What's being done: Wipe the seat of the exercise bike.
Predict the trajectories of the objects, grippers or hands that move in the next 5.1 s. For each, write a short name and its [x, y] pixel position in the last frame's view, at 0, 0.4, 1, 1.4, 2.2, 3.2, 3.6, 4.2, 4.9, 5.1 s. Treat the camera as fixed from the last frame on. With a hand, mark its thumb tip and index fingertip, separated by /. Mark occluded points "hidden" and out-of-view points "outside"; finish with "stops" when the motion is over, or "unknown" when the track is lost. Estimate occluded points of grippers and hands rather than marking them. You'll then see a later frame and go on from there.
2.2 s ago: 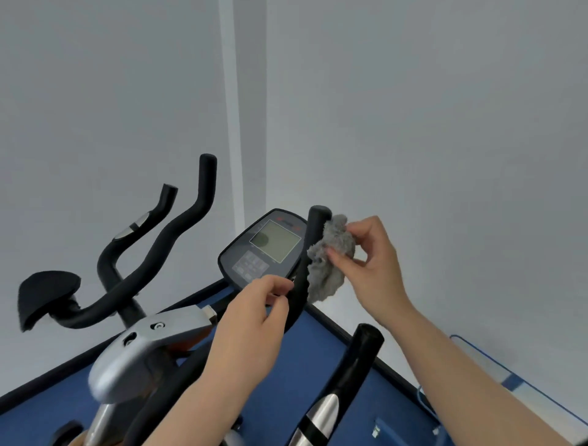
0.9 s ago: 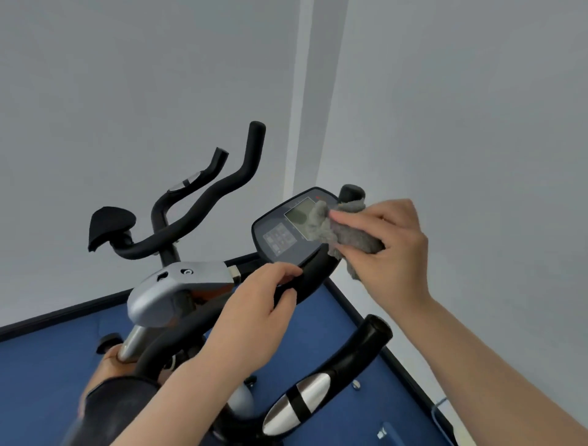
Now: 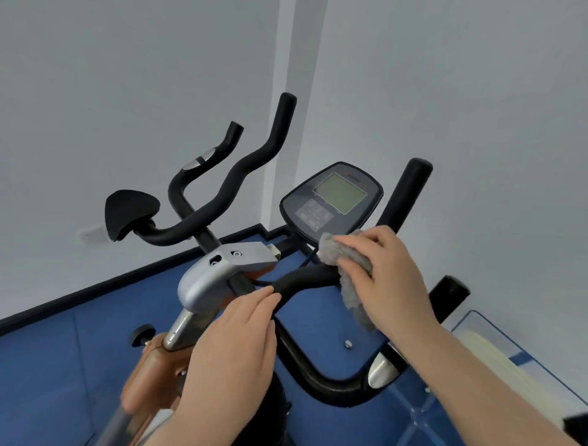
gray cleaning cloth: [347, 265] [279, 309] [302, 377] [360, 363] [390, 306] [256, 277] [232, 293] [234, 295] [230, 282] [237, 291]
left hand: [272, 336]/[281, 304] [251, 342]/[260, 339] [240, 341]/[251, 347] [278, 348]/[301, 346] [283, 349]/[307, 361] [239, 336]/[238, 326] stops
right hand: [340, 260]/[334, 236] [279, 325]/[266, 301] [301, 372]/[280, 361] [375, 396]/[351, 380] [388, 303]/[392, 302] [251, 276]/[242, 259] [227, 294]/[220, 293] [229, 293]/[223, 293] [223, 282]/[221, 277] [237, 295]/[230, 291]

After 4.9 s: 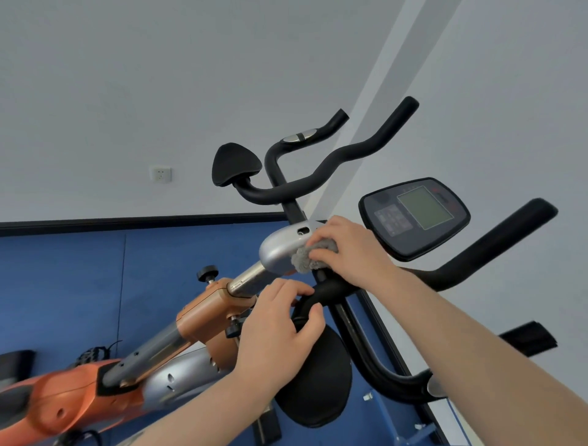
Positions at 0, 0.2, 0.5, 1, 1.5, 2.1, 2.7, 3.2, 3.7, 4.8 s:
gray cleaning cloth: [312, 255] [319, 265] [320, 265] [338, 273] [343, 317] [349, 317] [389, 283] [371, 276] [365, 342] [358, 320]
left hand: [320, 308]/[320, 296] [320, 308]/[318, 295] [319, 309]/[319, 295] [320, 308]/[319, 298] [318, 304]/[317, 296] [323, 316]/[330, 316] [323, 317]/[330, 324] stops
right hand: [307, 253]/[306, 248] [318, 269]/[313, 263] [320, 267]/[316, 262] [357, 273]/[348, 266] [341, 314]/[335, 304] [346, 315]/[349, 310] [389, 270]/[387, 257] [368, 281]/[368, 265] [356, 339]/[347, 334] [359, 325]/[362, 318]

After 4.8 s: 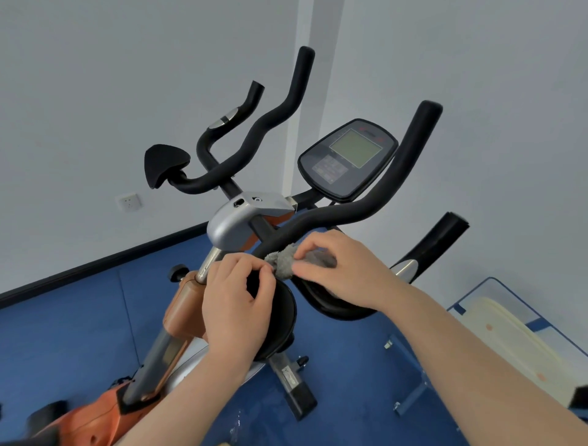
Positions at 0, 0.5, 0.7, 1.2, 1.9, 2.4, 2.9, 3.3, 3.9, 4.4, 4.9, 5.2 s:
gray cleaning cloth: [294, 261] [291, 262] [293, 268] [332, 317] [412, 242] [423, 225] [361, 313] [330, 310] [291, 267] [308, 284] [319, 293] [350, 302]
left hand: [263, 270]/[271, 275] [264, 269]/[271, 275] [264, 270]/[271, 275] [263, 271]/[271, 277] [261, 270]/[271, 279] [261, 270]/[267, 281] [260, 268]/[267, 280] [262, 270]/[269, 283] [261, 272]/[269, 275] [259, 279]/[269, 273] [259, 283]/[270, 272] [286, 289]/[299, 280]
right hand: [294, 265]/[298, 259] [276, 266]/[289, 254] [279, 276]/[289, 263] [333, 322]/[329, 313] [398, 269]/[389, 262] [423, 237]/[415, 240] [370, 317]/[360, 290] [321, 296]/[337, 296] [284, 258]/[297, 260] [291, 283]/[312, 271] [309, 306]/[320, 273] [353, 306]/[355, 282]

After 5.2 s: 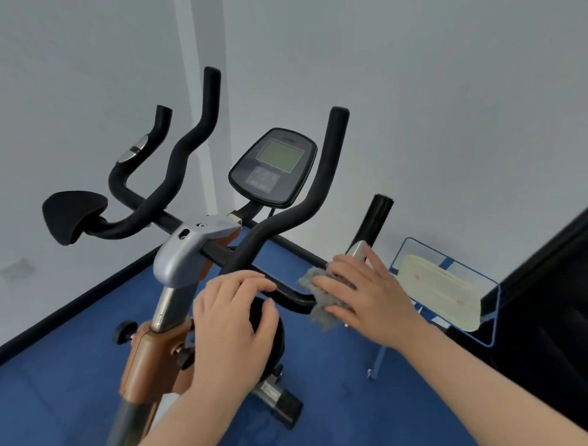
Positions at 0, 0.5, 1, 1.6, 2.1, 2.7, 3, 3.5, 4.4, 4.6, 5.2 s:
gray cleaning cloth: [322, 294] [357, 242] [374, 205] [351, 246] [292, 291] [268, 288] [265, 282] [352, 252] [381, 220] [373, 232] [363, 241]
left hand: [267, 302]/[275, 289] [269, 300]/[284, 309] [270, 300]/[284, 306] [265, 300]/[281, 307] [242, 300]/[258, 297] [233, 303]/[245, 294] [233, 306]/[246, 297] [301, 279]/[309, 278] [297, 278]/[308, 283] stops
right hand: [326, 296]/[321, 275] [364, 233]/[361, 220] [376, 189]/[377, 183] [345, 248]/[343, 245] [290, 289]/[297, 289] [258, 287]/[271, 276] [260, 297]/[258, 280] [350, 269]/[346, 244] [384, 216]/[382, 205] [373, 223]/[379, 209] [353, 240]/[391, 213]

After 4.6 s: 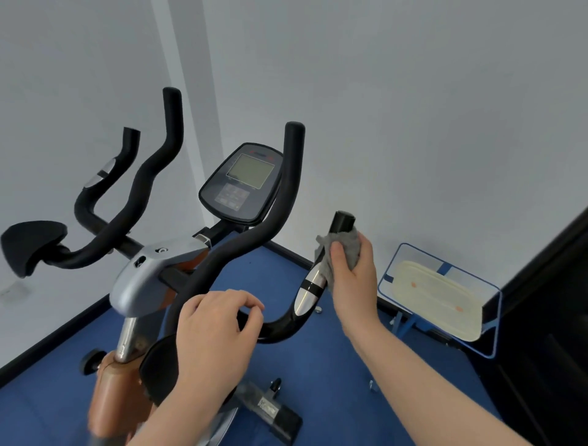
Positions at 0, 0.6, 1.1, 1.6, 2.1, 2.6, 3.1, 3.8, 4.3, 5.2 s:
gray cleaning cloth: [337, 251] [323, 263] [285, 314] [240, 332] [221, 315] [205, 351] [199, 362] [193, 271] [156, 265] [171, 281]
left hand: [254, 307]/[264, 311] [252, 306]/[262, 311] [207, 317]/[221, 312] [180, 335]/[193, 324] [167, 338]/[172, 345] [145, 365]/[166, 385] [148, 363]/[148, 397] [165, 312]/[160, 305] [163, 326]/[164, 314] [160, 329]/[165, 318]
right hand: [335, 242]/[343, 226] [312, 262]/[352, 232] [279, 351]/[267, 309] [228, 325]/[249, 314] [205, 300]/[204, 291] [191, 337]/[192, 321] [195, 359]/[201, 320] [184, 274]/[192, 260] [143, 270]/[147, 253] [167, 290]/[158, 288]

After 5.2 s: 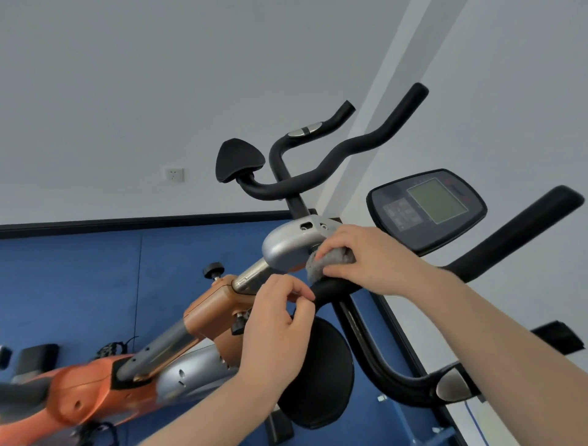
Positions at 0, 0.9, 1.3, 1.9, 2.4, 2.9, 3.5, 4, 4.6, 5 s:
gray cleaning cloth: [328, 262] [363, 265] [330, 273] [270, 260] [274, 254] [331, 234] [304, 233] [279, 252] [272, 265] [257, 281]
left hand: [305, 302]/[316, 297] [303, 299]/[310, 308] [306, 302]/[307, 318] [305, 300]/[301, 316] [301, 299]/[302, 314] [300, 299]/[302, 315] [304, 298]/[307, 315] [303, 300]/[306, 315] [303, 298]/[301, 309] [301, 298]/[300, 308]
right hand: [320, 268]/[314, 260] [359, 270]/[359, 245] [323, 271]/[319, 255] [270, 270]/[252, 253] [278, 258]/[256, 244] [336, 235]/[340, 221] [307, 228]/[299, 197] [284, 255]/[259, 244] [273, 269]/[254, 266] [265, 274]/[256, 284]

